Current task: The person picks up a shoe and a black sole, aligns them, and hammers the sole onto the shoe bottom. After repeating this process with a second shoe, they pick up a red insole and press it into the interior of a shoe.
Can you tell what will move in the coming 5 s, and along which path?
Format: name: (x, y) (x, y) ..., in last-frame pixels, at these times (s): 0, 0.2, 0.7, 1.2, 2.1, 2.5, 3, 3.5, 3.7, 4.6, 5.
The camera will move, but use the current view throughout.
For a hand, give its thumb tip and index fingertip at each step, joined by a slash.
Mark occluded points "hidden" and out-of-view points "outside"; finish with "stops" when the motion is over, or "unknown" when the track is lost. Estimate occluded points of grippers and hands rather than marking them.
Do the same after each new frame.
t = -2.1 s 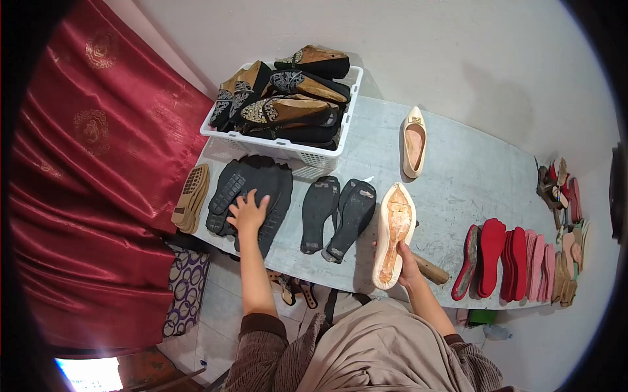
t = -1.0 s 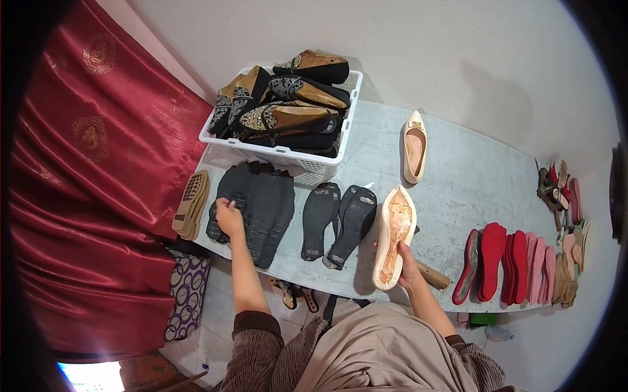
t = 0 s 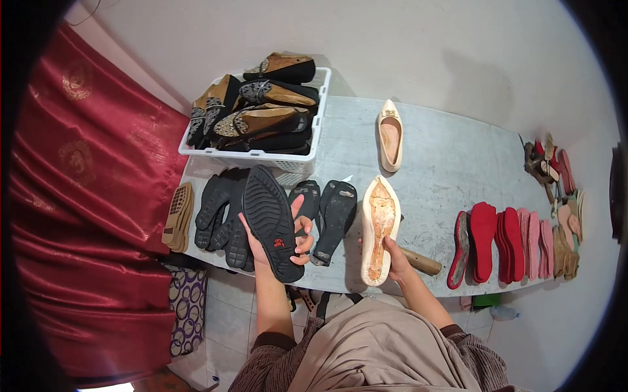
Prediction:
cream pointed flat shoe: (379, 230) (383, 229) (397, 218) (421, 221) (439, 208) (421, 204) (420, 208) (419, 211) (416, 221) (424, 209) (403, 206)
black rubber sole with red mark: (271, 223) (302, 222) (378, 228) (410, 238) (445, 245) (431, 240) (435, 232) (421, 237) (414, 238) (431, 251) (411, 251)
left hand: (242, 213)/(302, 197) (272, 209)/(320, 203) (358, 216)/(360, 204) (386, 224)/(384, 206) (432, 223)/(428, 216) (407, 214)/(409, 210) (426, 225)/(418, 216) (407, 222)/(406, 220) (399, 221)/(402, 222) (424, 238)/(419, 235) (402, 235)/(399, 236)
right hand: (387, 236)/(366, 233) (394, 235)/(369, 231) (397, 242)/(370, 232) (426, 262)/(391, 243) (435, 270)/(428, 239) (423, 268)/(415, 251) (428, 256)/(421, 243) (415, 265)/(418, 242) (407, 265)/(414, 244) (434, 227)/(421, 226) (416, 269)/(427, 245)

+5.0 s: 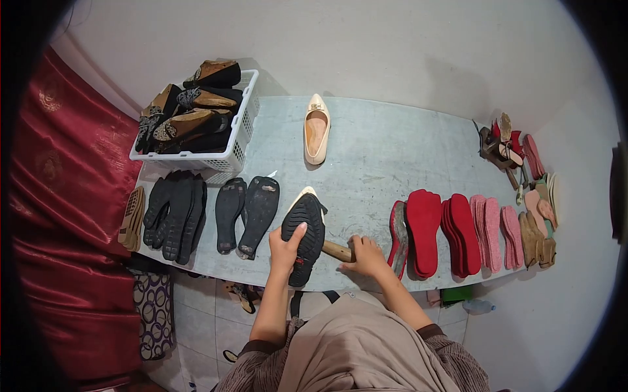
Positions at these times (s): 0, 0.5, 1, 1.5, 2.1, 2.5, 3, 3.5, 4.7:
cream pointed flat shoe: (304, 193) (278, 189) (281, 189) (284, 193) (290, 193) (292, 195) (291, 196) (294, 192) (261, 188)
black rubber sole with red mark: (304, 238) (284, 237) (292, 233) (297, 236) (302, 237) (302, 238) (301, 240) (299, 237) (277, 234)
wooden-handled hammer: (335, 250) (333, 221) (366, 221) (347, 231) (345, 230) (344, 230) (336, 234) (330, 240) (330, 256)
left hand: (303, 224)/(304, 225) (277, 222)/(281, 221) (287, 220)/(287, 222) (293, 224)/(290, 227) (297, 222)/(297, 225) (298, 225)/(299, 228) (295, 224)/(295, 228) (296, 223)/(294, 227) (266, 219)/(270, 217)
right hand: (341, 263)/(354, 238) (334, 246)/(345, 240) (347, 253)/(352, 249) (337, 253)/(338, 237) (342, 256)/(343, 245) (342, 255)/(342, 245) (336, 260)/(334, 245) (337, 261)/(337, 250) (330, 275)/(326, 261)

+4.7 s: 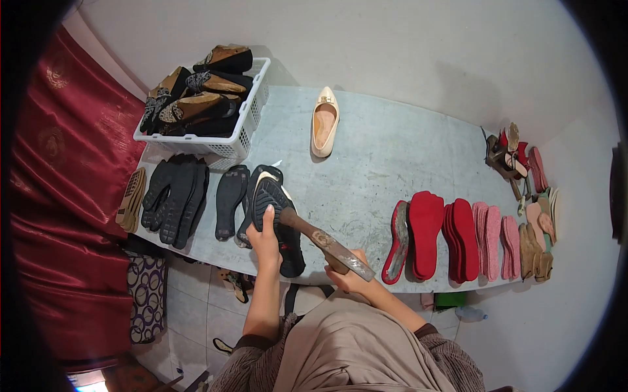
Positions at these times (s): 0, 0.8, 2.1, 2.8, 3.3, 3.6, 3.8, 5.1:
cream pointed flat shoe: (266, 176) (258, 171) (318, 226) (285, 245) (287, 208) (277, 212) (275, 213) (274, 244)
black rubber sole with red mark: (278, 224) (274, 220) (291, 222) (284, 219) (273, 221) (259, 219) (257, 219) (273, 222)
wooden-handled hammer: (331, 250) (329, 254) (337, 234) (334, 248) (332, 248) (333, 250) (325, 256) (327, 256)
left hand: (268, 208)/(272, 206) (261, 201)/(264, 198) (288, 213)/(285, 202) (277, 210)/(274, 202) (262, 207)/(267, 201) (246, 207)/(250, 199) (243, 209)/(247, 202) (266, 211)/(260, 204)
right hand: (329, 269)/(326, 255) (329, 272)/(329, 259) (335, 262)/(334, 246) (337, 275)/(335, 257) (337, 278)/(335, 263) (336, 280)/(334, 262) (335, 284)/(330, 269) (332, 281)/(330, 269)

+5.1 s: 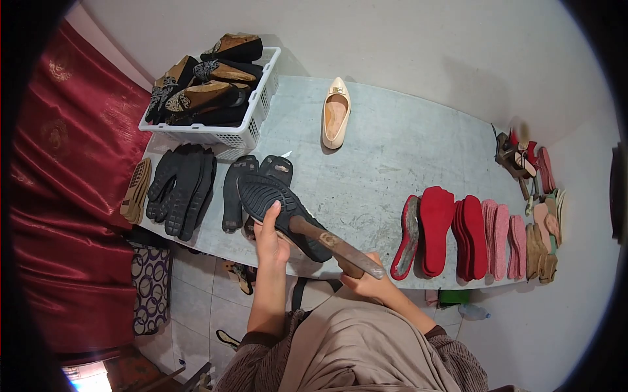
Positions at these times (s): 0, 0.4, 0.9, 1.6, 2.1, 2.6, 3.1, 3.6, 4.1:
cream pointed flat shoe: (285, 237) (265, 218) (283, 186) (299, 191) (295, 194) (279, 188) (291, 186) (251, 172) (312, 212)
black rubber sole with red mark: (284, 215) (291, 211) (311, 213) (323, 224) (319, 224) (305, 215) (316, 218) (290, 208) (282, 206)
wooden-handled hammer: (339, 251) (332, 251) (347, 242) (351, 234) (351, 225) (343, 247) (351, 216) (338, 243) (325, 260)
left hand: (277, 204)/(271, 195) (288, 204)/(282, 195) (315, 223)/(311, 210) (330, 231)/(326, 221) (328, 235)/(325, 221) (314, 225)/(309, 211) (325, 231)/(321, 216) (298, 211)/(289, 196) (280, 205)/(272, 194)
right hand: (343, 277)/(342, 264) (343, 276)/(342, 264) (351, 271)/(351, 260) (349, 264)/(346, 249) (349, 254)/(351, 242) (344, 273)/(344, 259) (346, 245)/(349, 234) (342, 264)/(346, 253) (336, 277)/(338, 262)

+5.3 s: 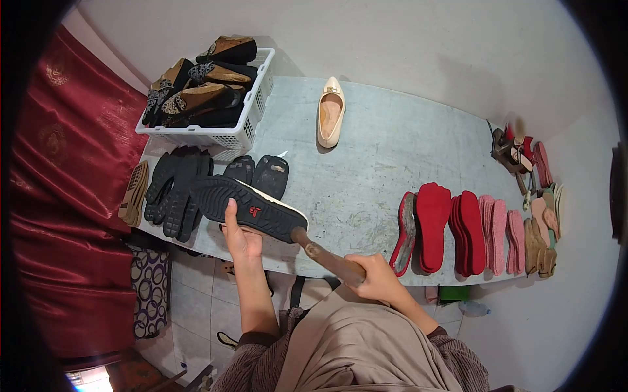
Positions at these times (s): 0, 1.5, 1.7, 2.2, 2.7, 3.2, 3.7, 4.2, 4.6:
cream pointed flat shoe: (275, 201) (288, 185) (296, 183) (274, 182) (283, 182) (252, 173) (305, 211) (287, 204) (305, 207)
black rubber sole with red mark: (248, 208) (316, 216) (322, 220) (304, 213) (312, 216) (289, 212) (275, 208) (264, 207) (280, 209)
wooden-handled hammer: (330, 261) (369, 215) (348, 214) (336, 244) (347, 221) (344, 238) (336, 258) stops
left hand: (235, 201)/(234, 192) (326, 227)/(320, 212) (331, 231)/(326, 218) (315, 223)/(304, 214) (323, 229)/(318, 215) (295, 217)/(287, 200) (267, 203)/(260, 190) (253, 199)/(249, 189) (270, 201)/(267, 190)
right hand: (349, 282)/(347, 273) (358, 246)/(358, 230) (354, 243)/(354, 228) (351, 270)/(348, 258) (348, 250)/(350, 239) (348, 266)/(346, 251) (342, 283)/(340, 269) (358, 285)/(351, 271) (353, 279)/(349, 267)

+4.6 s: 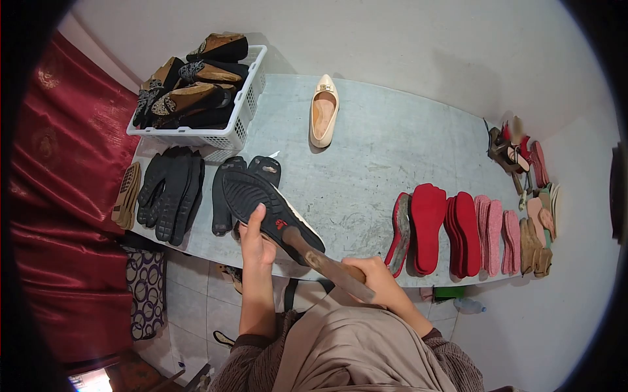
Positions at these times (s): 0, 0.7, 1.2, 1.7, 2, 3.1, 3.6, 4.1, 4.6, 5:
cream pointed flat shoe: (296, 213) (272, 175) (274, 181) (284, 182) (267, 181) (284, 211) (268, 216) (274, 215) (287, 222) (291, 232)
black rubber sole with red mark: (271, 215) (302, 214) (304, 218) (310, 223) (296, 221) (255, 210) (246, 219) (255, 224) (265, 230) (272, 241)
wooden-handled hammer: (328, 267) (342, 218) (328, 246) (349, 225) (343, 230) (331, 274) (349, 234) (333, 245) (352, 268) (352, 268)
left hand: (260, 207)/(258, 195) (312, 223)/(305, 204) (309, 228)/(302, 219) (319, 236)/(315, 219) (308, 234)/(302, 214) (246, 204)/(240, 191) (232, 209)/(227, 199) (240, 212)/(240, 202) (249, 215)/(252, 207) (249, 227)/(227, 220)
right hand: (346, 286)/(342, 274) (349, 251)/(349, 235) (338, 265)/(341, 249) (351, 254)/(352, 239) (354, 258)/(355, 248) (354, 288)/(346, 275) (355, 251)/(363, 245) (343, 256)/(351, 242) (318, 268)/(296, 271) (316, 277)/(304, 279)

